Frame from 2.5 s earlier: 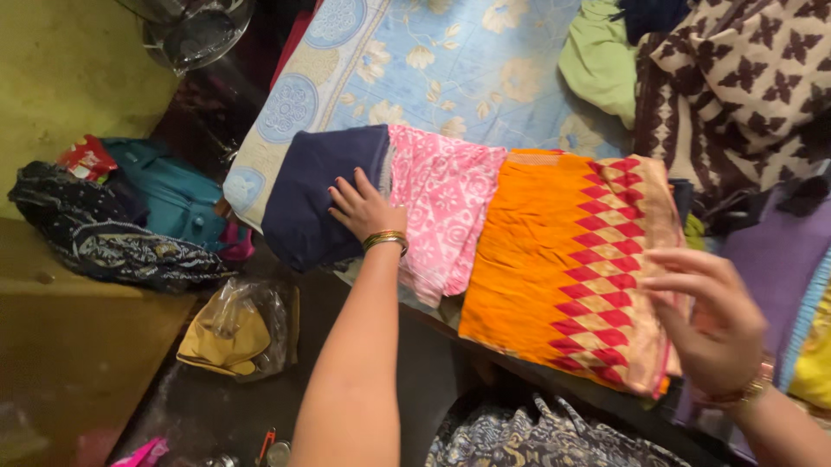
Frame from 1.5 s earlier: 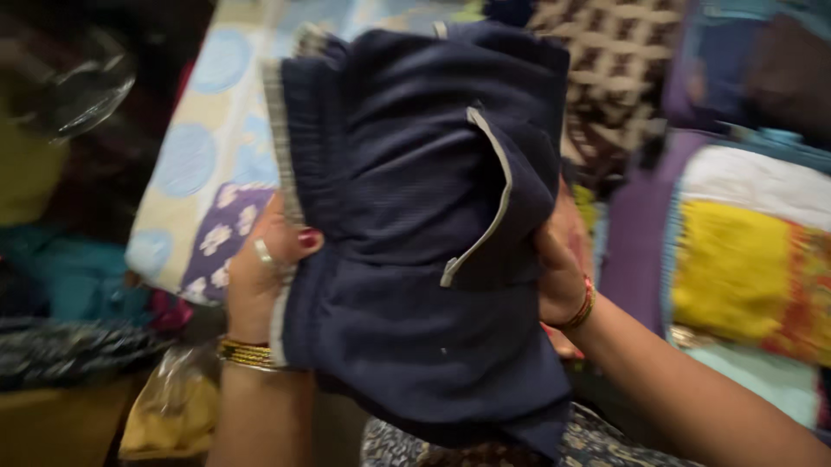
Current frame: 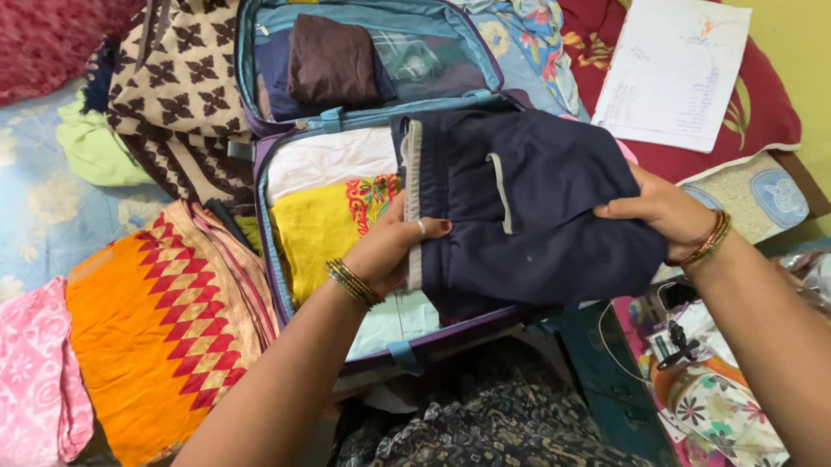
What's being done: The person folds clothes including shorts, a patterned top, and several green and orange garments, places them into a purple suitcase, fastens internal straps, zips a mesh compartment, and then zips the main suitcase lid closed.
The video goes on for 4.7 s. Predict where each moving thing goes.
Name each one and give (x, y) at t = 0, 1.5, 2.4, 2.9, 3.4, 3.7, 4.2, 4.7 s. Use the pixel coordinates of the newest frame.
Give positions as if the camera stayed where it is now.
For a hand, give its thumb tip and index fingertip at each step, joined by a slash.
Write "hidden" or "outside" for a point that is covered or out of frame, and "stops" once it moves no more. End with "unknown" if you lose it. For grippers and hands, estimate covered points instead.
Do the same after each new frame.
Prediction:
navy shorts with grey trim: (532, 210) (489, 256) (506, 240) (520, 263) (509, 271) (487, 276) (518, 263) hidden
left hand: (449, 226)/(451, 182) (449, 237)/(472, 244) (513, 215)/(504, 205) (495, 314)/(521, 270) (448, 321)/(513, 284) (440, 317)/(511, 289) (486, 300)/(515, 294) outside
right hand: (605, 211)/(589, 150) (534, 161)/(535, 123) (579, 208)/(596, 178) (561, 253)/(570, 182) (538, 249)/(525, 242) (532, 241)/(540, 240) unknown

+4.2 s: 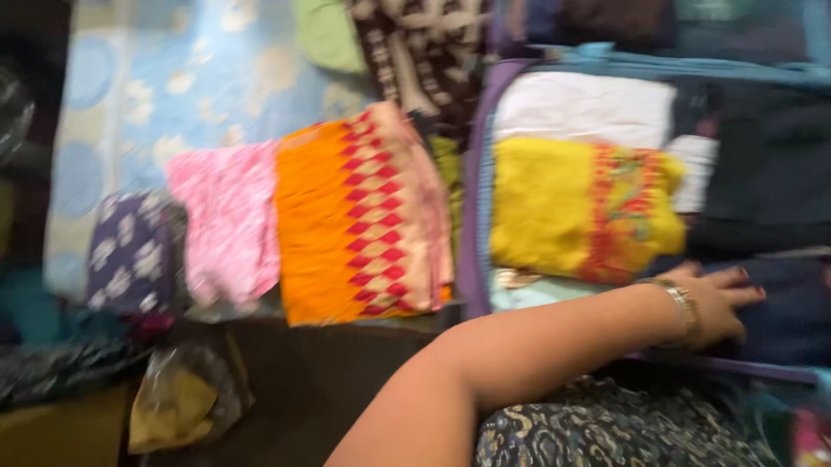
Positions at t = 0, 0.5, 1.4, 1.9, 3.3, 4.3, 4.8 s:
navy shorts with grey trim: (773, 311) hidden hidden (803, 315) stops
purple floral garment: (131, 253) (131, 253) (100, 235) (465, 238) (644, 260) (600, 315) (595, 312)
left hand: (705, 337)/(749, 346) (217, 269)/(208, 248) (104, 239)/(93, 226) (354, 227)/(394, 173) (604, 309)/(583, 243) (570, 340)/(598, 307) (564, 310)/(580, 284)

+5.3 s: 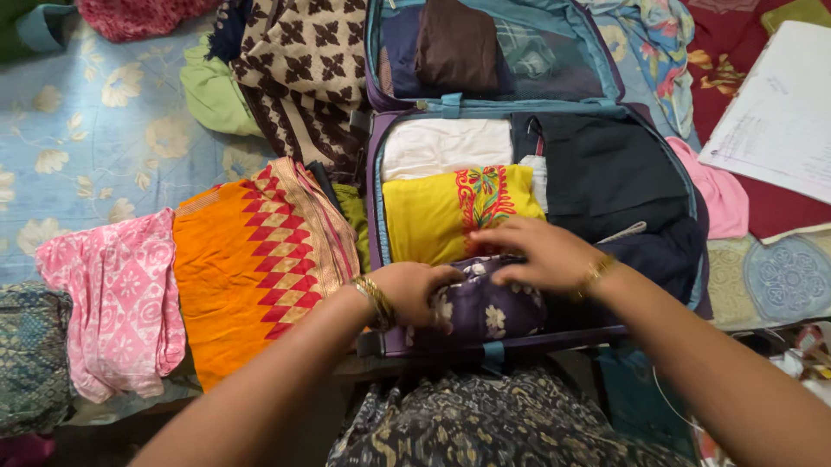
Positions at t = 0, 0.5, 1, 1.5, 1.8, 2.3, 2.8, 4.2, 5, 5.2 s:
purple floral garment: (480, 305) (471, 311) (471, 306) (475, 283) (489, 280) hidden hidden hidden (486, 300) (486, 300)
teal patterned top: (32, 357) (32, 357) (32, 357) (32, 357) (32, 357) (30, 348) (16, 344) (431, 280) (489, 154) (468, 170)
left hand: (446, 330)/(458, 279) (441, 310)/(469, 275) (435, 299)/(462, 266) (405, 291)/(411, 243) (189, 339)/(172, 325) (115, 310)/(47, 313) (39, 330)/(6, 335) (314, 251)/(348, 229) (440, 224)/(461, 206) (468, 298)/(479, 277)
right hand: (498, 282)/(476, 243) (520, 334)/(483, 291) (512, 315)/(488, 289) (454, 334)/(439, 314) (464, 333)/(434, 314) (514, 339)/(481, 307) (514, 331)/(483, 301) (468, 252)/(478, 210) (458, 259)/(427, 181) (458, 237)/(412, 189)

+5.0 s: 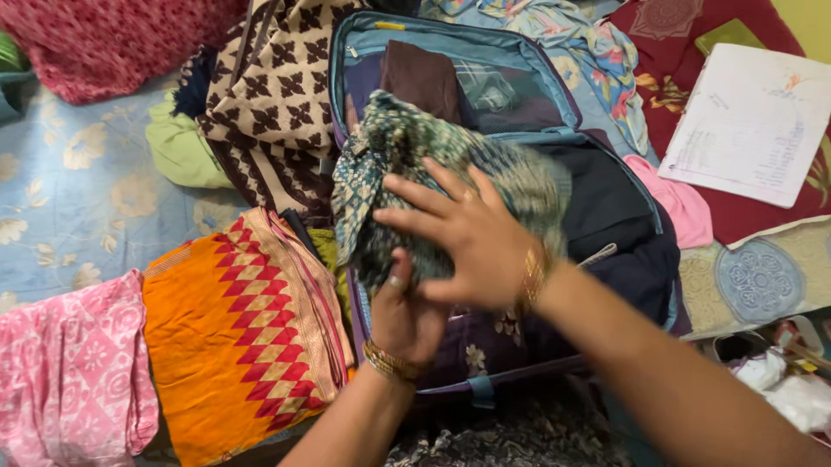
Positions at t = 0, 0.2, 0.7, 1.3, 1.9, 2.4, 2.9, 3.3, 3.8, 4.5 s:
teal patterned top: (448, 195) (433, 209) (446, 228) (457, 238) (481, 214) (468, 213) (449, 210) stops
pink patterned garment: (73, 376) (73, 376) (73, 376) (73, 376) (73, 376) (96, 362) outside (89, 452) (348, 388) (485, 465)
left hand: (408, 264)/(427, 244) (443, 332)/(452, 311) (407, 262)/(414, 181) (420, 264)/(421, 190) (361, 291)/(362, 259) (154, 363)/(130, 356) outside outside/(11, 404) (328, 463)/(310, 347) (329, 463)/(324, 388)
right hand: (429, 295)/(391, 226) (429, 273)/(381, 232) (473, 263)/(453, 190) (476, 282)/(433, 192) (499, 275)/(470, 191) unknown

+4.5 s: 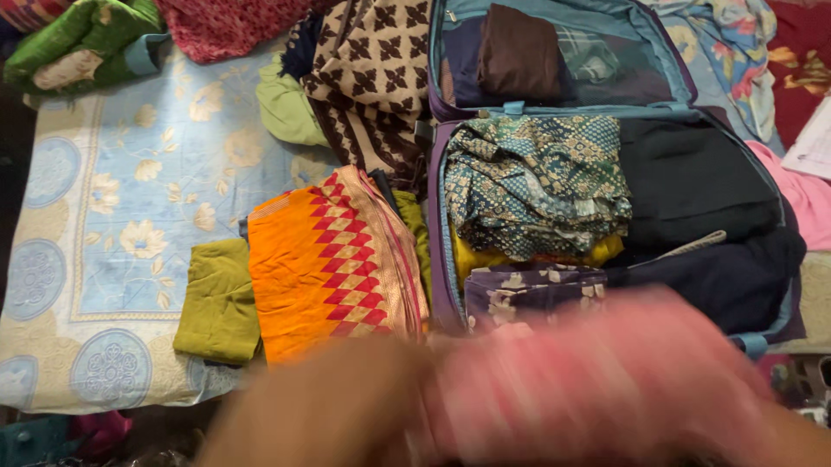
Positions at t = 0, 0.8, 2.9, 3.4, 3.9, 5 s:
pink patterned garment: (591, 387) (637, 340) (656, 254) hidden hidden (706, 252)
olive green folded garment: (218, 301) (218, 301) (218, 301) (230, 291) (224, 278) (225, 223)
left hand: (427, 368)/(426, 300) (569, 368)/(611, 319) (572, 294)/(610, 263) (227, 318)/(199, 348) (248, 298)/(202, 306) (247, 277)/(267, 233)
right hand: (526, 401)/(467, 387) (655, 403)/(660, 323) unknown

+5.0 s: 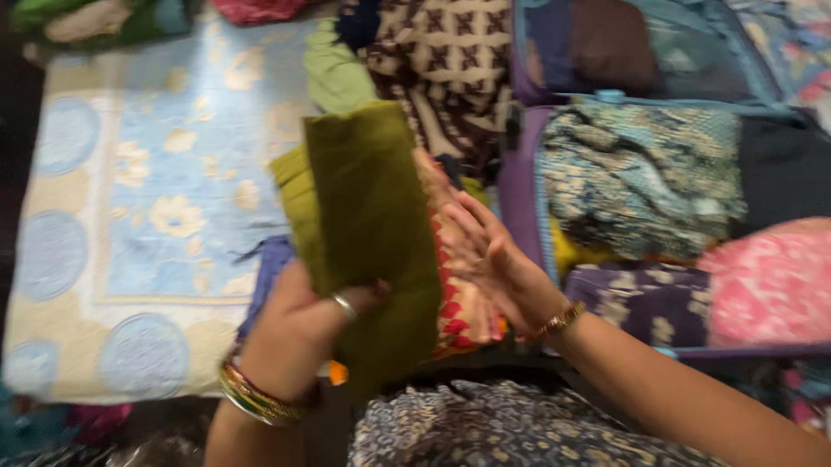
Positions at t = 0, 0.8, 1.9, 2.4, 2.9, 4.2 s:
olive green folded garment: (364, 240) (697, 262) (644, 284) (618, 295) (655, 263) (764, 290)
dark blue drawstring garment: (266, 279) (266, 279) (266, 279) (266, 279) (266, 279) (561, 228)
left hand: (367, 297)/(379, 249) (628, 286)/(582, 236) (575, 323)/(594, 269) (579, 323)/(591, 267) (579, 350)/(596, 310) (498, 256)/(455, 190)
right hand: (495, 249)/(455, 217) (711, 307)/(660, 245) (679, 308)/(656, 266) (656, 327)/(625, 276) (595, 307)/(572, 281) (700, 289)/(684, 215)

